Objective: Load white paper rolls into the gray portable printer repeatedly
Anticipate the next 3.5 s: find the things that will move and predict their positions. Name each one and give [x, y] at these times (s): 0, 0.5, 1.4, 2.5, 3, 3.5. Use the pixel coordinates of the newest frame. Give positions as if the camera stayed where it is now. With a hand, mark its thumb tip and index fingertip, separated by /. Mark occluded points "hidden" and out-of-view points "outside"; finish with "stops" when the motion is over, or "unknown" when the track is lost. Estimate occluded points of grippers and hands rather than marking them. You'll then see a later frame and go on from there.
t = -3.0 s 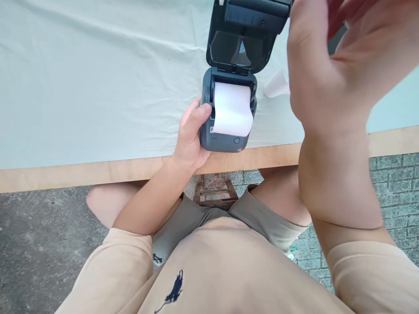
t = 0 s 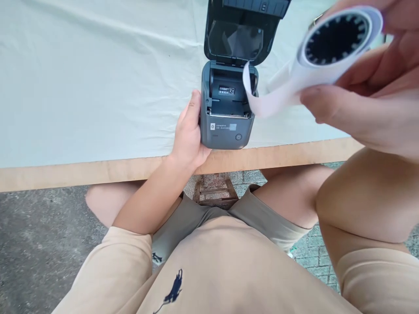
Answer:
white paper roll with wide black core: [324, 57] [281, 122] stops
white paper roll with narrow core: [327, 66] [327, 66] [241, 129] [230, 99] [234, 103] [231, 119]
left hand: [196, 84]/[220, 95] [197, 84]/[223, 90] [199, 86]/[223, 91] [222, 106]/[222, 97] [230, 118]/[224, 98] [229, 122]/[222, 102]
right hand: [294, 104]/[288, 50] [285, 129]/[288, 114] [248, 140]/[233, 119] [236, 138]/[229, 119] [290, 29]/outside [272, 24]/[255, 17]

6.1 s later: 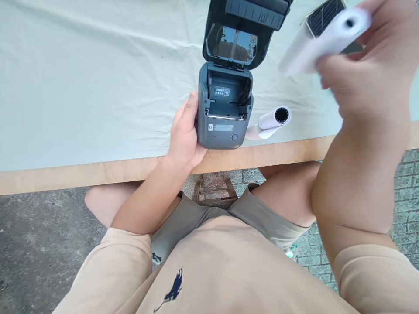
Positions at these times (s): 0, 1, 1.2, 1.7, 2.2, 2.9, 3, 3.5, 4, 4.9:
white paper roll with wide black core: [274, 119] [272, 107] [300, 95] [262, 87] [283, 95] [231, 107] [228, 111] [231, 104] stops
white paper roll with narrow core: [331, 39] [296, 77] stops
left hand: [191, 85]/[216, 92] [192, 87]/[216, 91] [193, 87]/[216, 91] [193, 88]/[215, 93] [192, 85]/[214, 94] [197, 88]/[215, 98] [199, 89]/[215, 99] [198, 88]/[217, 96] [195, 87]/[215, 96] [224, 124]/[220, 95]
right hand: [311, 73]/[318, 37] [269, 121]/[282, 114] [285, 120]/[314, 100] [266, 87]/[260, 41] [252, 129]/[266, 82] [231, 116]/[212, 102] [238, 113]/[212, 102] [235, 119]/[216, 85] [233, 113]/[222, 101] [283, 69]/[290, 5]

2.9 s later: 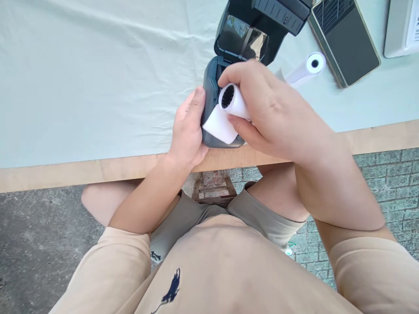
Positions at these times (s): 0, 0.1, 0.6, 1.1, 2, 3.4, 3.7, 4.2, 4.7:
white paper roll with wide black core: [234, 102] [231, 106] [234, 99] [231, 101] [232, 102] [221, 128] [217, 127] [226, 94] [232, 107]
left hand: [198, 82]/[217, 93] [200, 83]/[217, 94] [199, 82]/[219, 91] [196, 80]/[217, 91] [226, 121]/[222, 90] [185, 81]/[220, 84] [187, 81]/[209, 82] [191, 81]/[216, 87] [199, 85]/[219, 94]
right hand: [234, 112]/[214, 96] [241, 109]/[213, 96] [237, 116]/[218, 79] [236, 108]/[224, 96] [292, 60]/outside [225, 112]/[229, 53] [219, 126]/[228, 45] [239, 91]/[234, 76] [240, 102]/[237, 99]

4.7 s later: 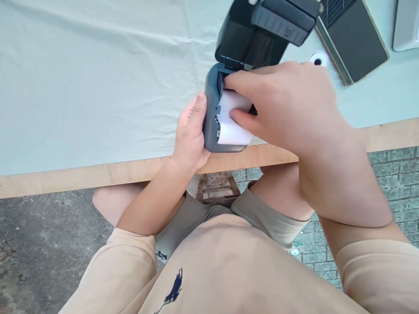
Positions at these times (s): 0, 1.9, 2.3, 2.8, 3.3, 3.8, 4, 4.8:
gray portable printer: [227, 107] [224, 96] [228, 104] [227, 104] [232, 106] [231, 109] [233, 111] [228, 105]
white paper roll with wide black core: [233, 109] hidden hidden [257, 136] stops
white paper roll with narrow core: [318, 61] [234, 115] [233, 106] [227, 101] [232, 102] [229, 135] [229, 138] [231, 101]
left hand: [199, 89]/[219, 97] [193, 82]/[219, 86] [196, 83]/[219, 89] [200, 83]/[227, 90] [227, 116]/[222, 96] [221, 103]/[221, 94] [222, 106]/[221, 93] [198, 82]/[219, 93]
right hand: [241, 104]/[237, 100] [227, 128]/[221, 104] [233, 105]/[223, 88] [224, 142]/[226, 127] [324, 18]/[230, 66] [225, 116]/[234, 76] [224, 122]/[236, 75] [261, 67]/[245, 87]

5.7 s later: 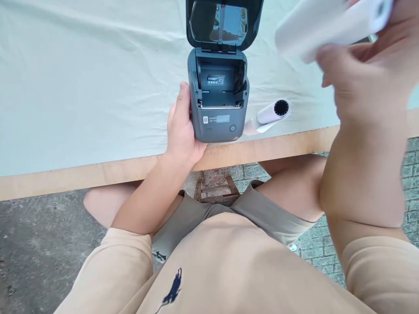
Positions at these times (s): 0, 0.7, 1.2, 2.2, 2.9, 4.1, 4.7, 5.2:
gray portable printer: [218, 96] [219, 95] [220, 95] [222, 97] [225, 99] [220, 101] [224, 101] [226, 106]
white paper roll with wide black core: [273, 112] [274, 107] [236, 98] [223, 97] [229, 96] [222, 129] [227, 94] [229, 109]
white paper roll with narrow core: [344, 22] [300, 68] stops
right hand: [310, 51]/[316, 26] [268, 122]/[269, 98] [237, 113]/[225, 78] [226, 124]/[223, 115] [278, 60]/[283, 22] [222, 98]/[224, 54] [299, 35]/[299, 60] [230, 107]/[233, 105]

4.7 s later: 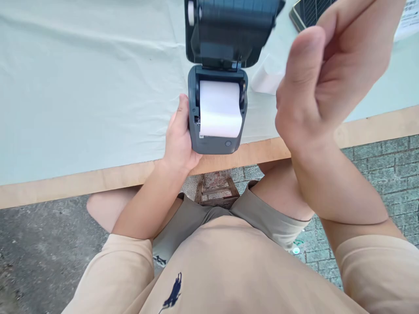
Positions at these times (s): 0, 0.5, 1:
white paper roll with wide black core: [220, 101] [223, 115] hidden
left hand: [182, 91]/[207, 95] [187, 93]/[211, 102] [175, 85]/[206, 90]
right hand: [276, 52]/[282, 72] [224, 114]/[227, 111] unknown

